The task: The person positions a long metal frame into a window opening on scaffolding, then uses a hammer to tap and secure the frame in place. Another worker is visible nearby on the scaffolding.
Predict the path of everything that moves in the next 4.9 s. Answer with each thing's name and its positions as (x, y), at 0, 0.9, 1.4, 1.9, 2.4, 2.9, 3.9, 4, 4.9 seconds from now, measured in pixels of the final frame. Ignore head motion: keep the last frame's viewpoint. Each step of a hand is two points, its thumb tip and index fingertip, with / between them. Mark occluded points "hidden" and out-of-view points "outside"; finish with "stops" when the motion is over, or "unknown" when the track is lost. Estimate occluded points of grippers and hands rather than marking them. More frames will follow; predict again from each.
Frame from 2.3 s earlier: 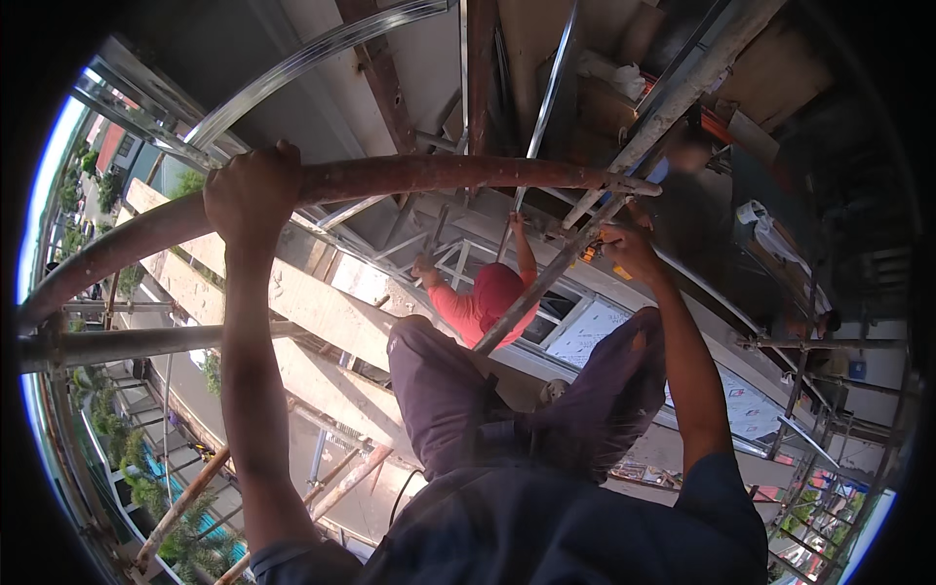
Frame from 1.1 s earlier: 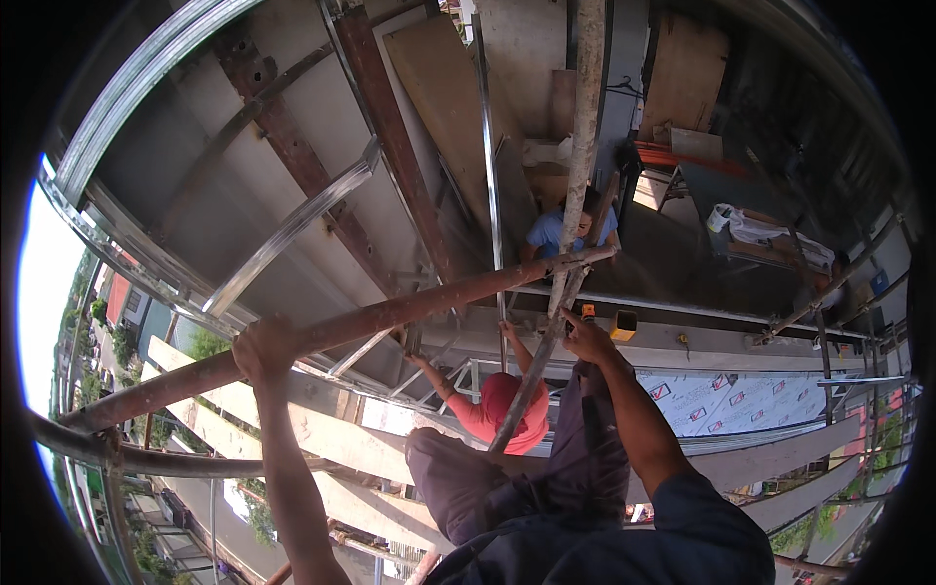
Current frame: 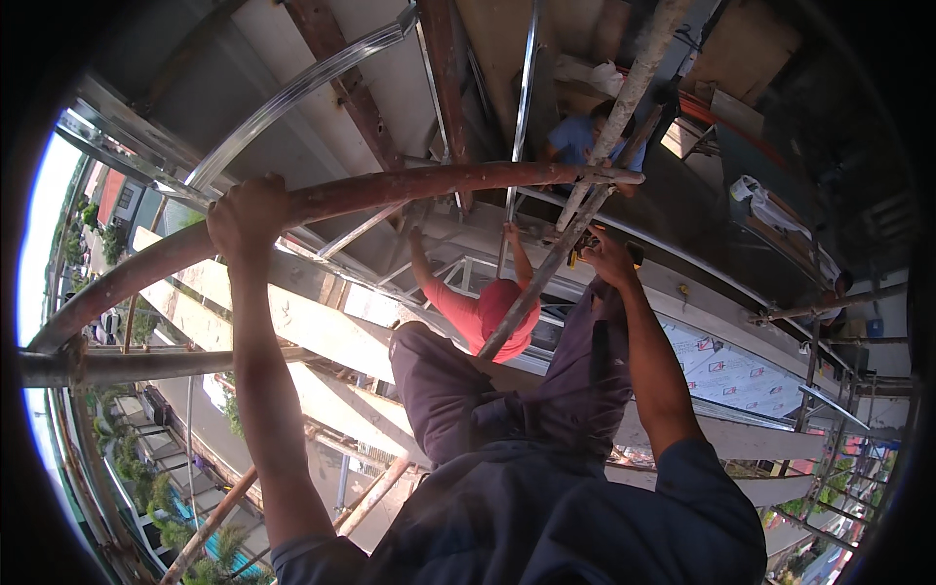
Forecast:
long silver metal frame strip: (522, 117) (522, 117) (522, 117) (522, 117) (522, 117) (522, 117) (522, 117) (522, 117) outside
left hand: (268, 175)/(261, 201) (262, 176)/(252, 204) (268, 170)/(252, 200) (270, 172)/(261, 200) (270, 173)/(264, 197) (270, 173)/(260, 199) outside outside unknown
right hand: (584, 253)/(589, 228) (580, 255)/(586, 231) (585, 257)/(591, 235) (587, 253)/(594, 233) (582, 255)/(588, 234) (579, 254)/(585, 236) (452, 143)/(459, 159) stops

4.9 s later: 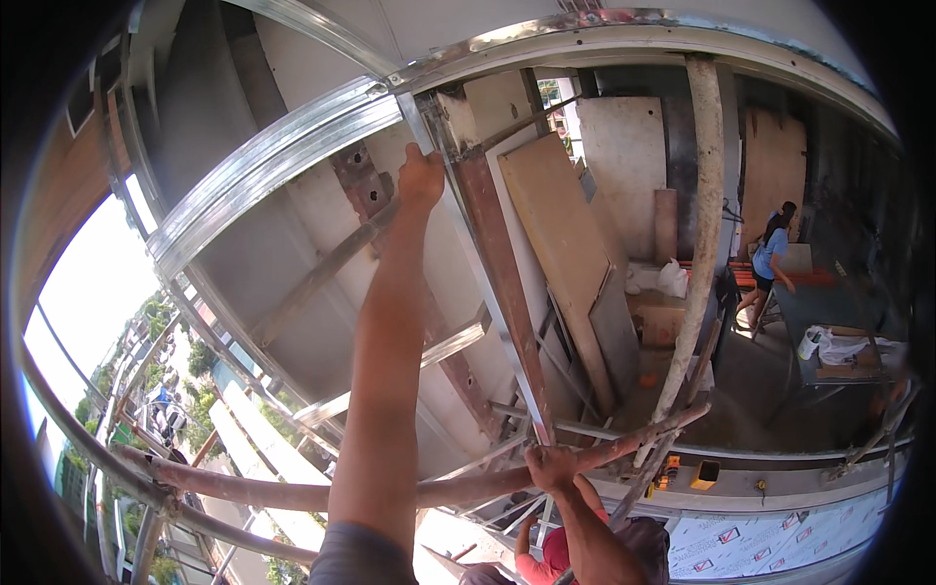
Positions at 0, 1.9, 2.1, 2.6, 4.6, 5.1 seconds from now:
long silver metal frame strip: (484, 278) hidden (534, 388) (490, 394) hidden hidden
right hand: (526, 450)/(533, 460) (516, 447)/(526, 441) (527, 448)/(552, 422) (518, 445)/(525, 439) unknown

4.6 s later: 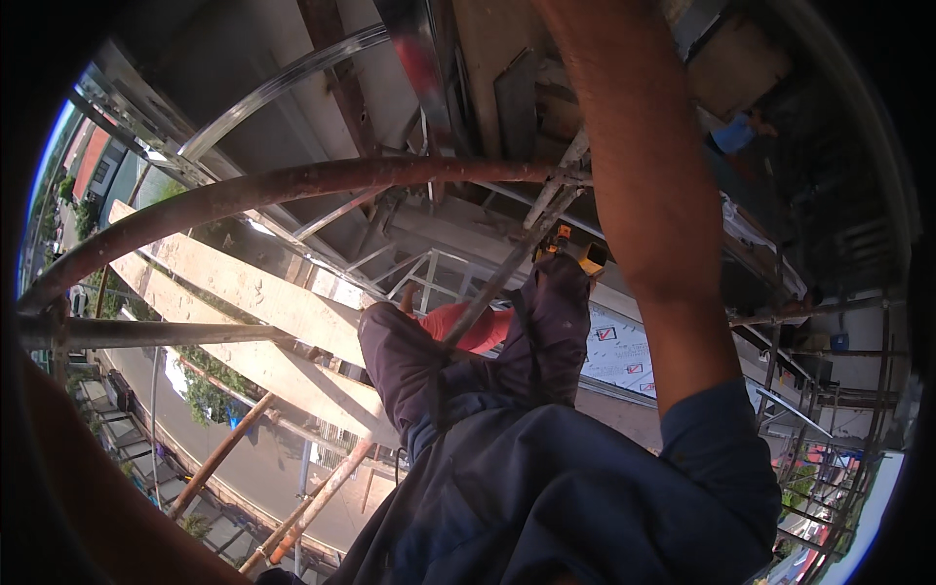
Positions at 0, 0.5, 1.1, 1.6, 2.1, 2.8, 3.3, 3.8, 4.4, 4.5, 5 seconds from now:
long silver metal frame strip: hidden hidden (738, 261) (827, 408) (744, 398) (677, 390) (684, 419) (706, 430) (717, 412) (724, 415) (755, 445)

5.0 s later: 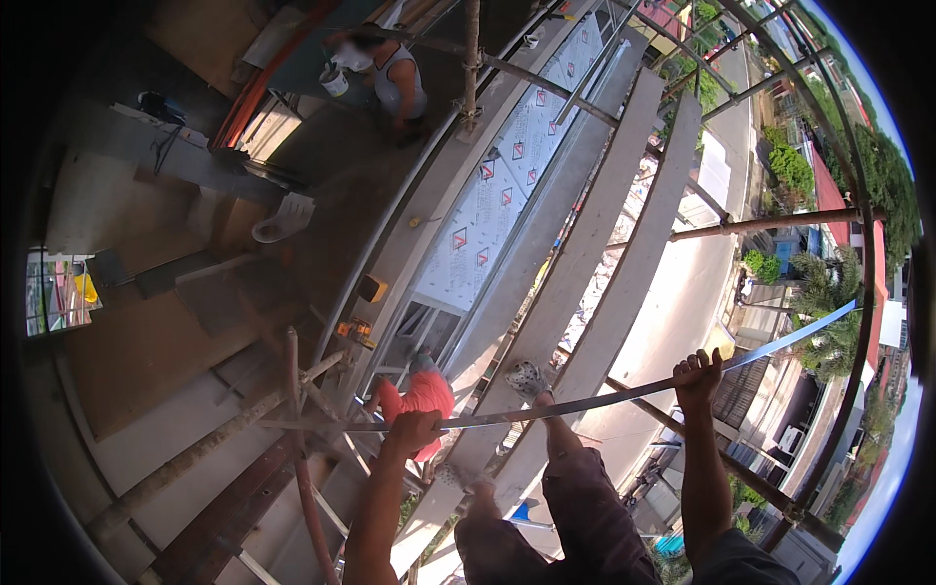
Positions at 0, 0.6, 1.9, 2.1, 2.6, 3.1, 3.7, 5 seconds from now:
long silver metal frame strip: (556, 409) (539, 358) (548, 324) (568, 313) (593, 286) (618, 259) (615, 237) (576, 301)
left hand: (444, 432)/(434, 427) (431, 433)/(418, 425) (503, 438)/(511, 407) (514, 421)/(525, 390) (538, 406)/(546, 382) (582, 374)/(589, 347) (587, 348)/(591, 321) (558, 352)/(554, 346)
right hand: (713, 349)/(699, 358) (664, 274)/(688, 263) (817, 468)/(838, 458) (820, 468)/(842, 463) (827, 435)/(847, 422) (827, 289)/(836, 264) (803, 165)/(805, 145) unknown

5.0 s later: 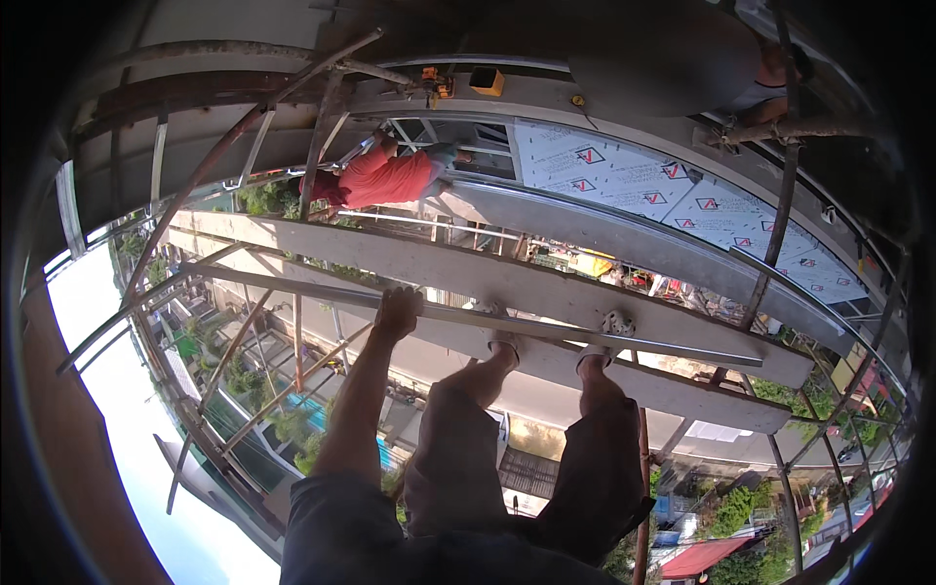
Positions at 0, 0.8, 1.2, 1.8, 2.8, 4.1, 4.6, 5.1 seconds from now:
long silver metal frame strip: (461, 316) (481, 291) (421, 275) (438, 275) (557, 297) (647, 326) stops
claw hammer: hidden (626, 101) (638, 126) (611, 175) (657, 351) (707, 368) stops
left hand: (392, 314)/(396, 308) (416, 286)/(417, 284) (408, 281)/(409, 276) (418, 277)/(416, 276) (403, 273)/(408, 259) (629, 325)/(647, 328) stops

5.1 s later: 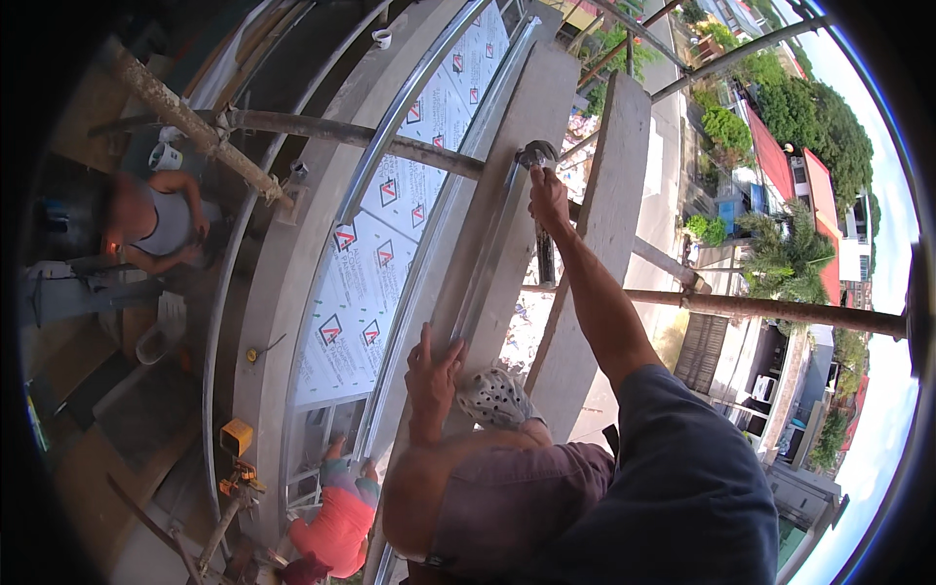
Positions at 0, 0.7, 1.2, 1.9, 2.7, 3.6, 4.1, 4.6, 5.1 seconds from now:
claw hammer: (543, 205) (529, 201) (528, 219) (538, 231) (523, 242) (530, 255) (519, 257) (525, 273) (527, 274)
right hand: (534, 166)/(535, 181) (523, 162)/(521, 178) (519, 182)/(518, 200) (524, 196)/(529, 212) (507, 207)/(513, 219) (516, 221)/(514, 235) (503, 226)/(506, 243) (506, 240)/(511, 254) (506, 239)/(513, 252)

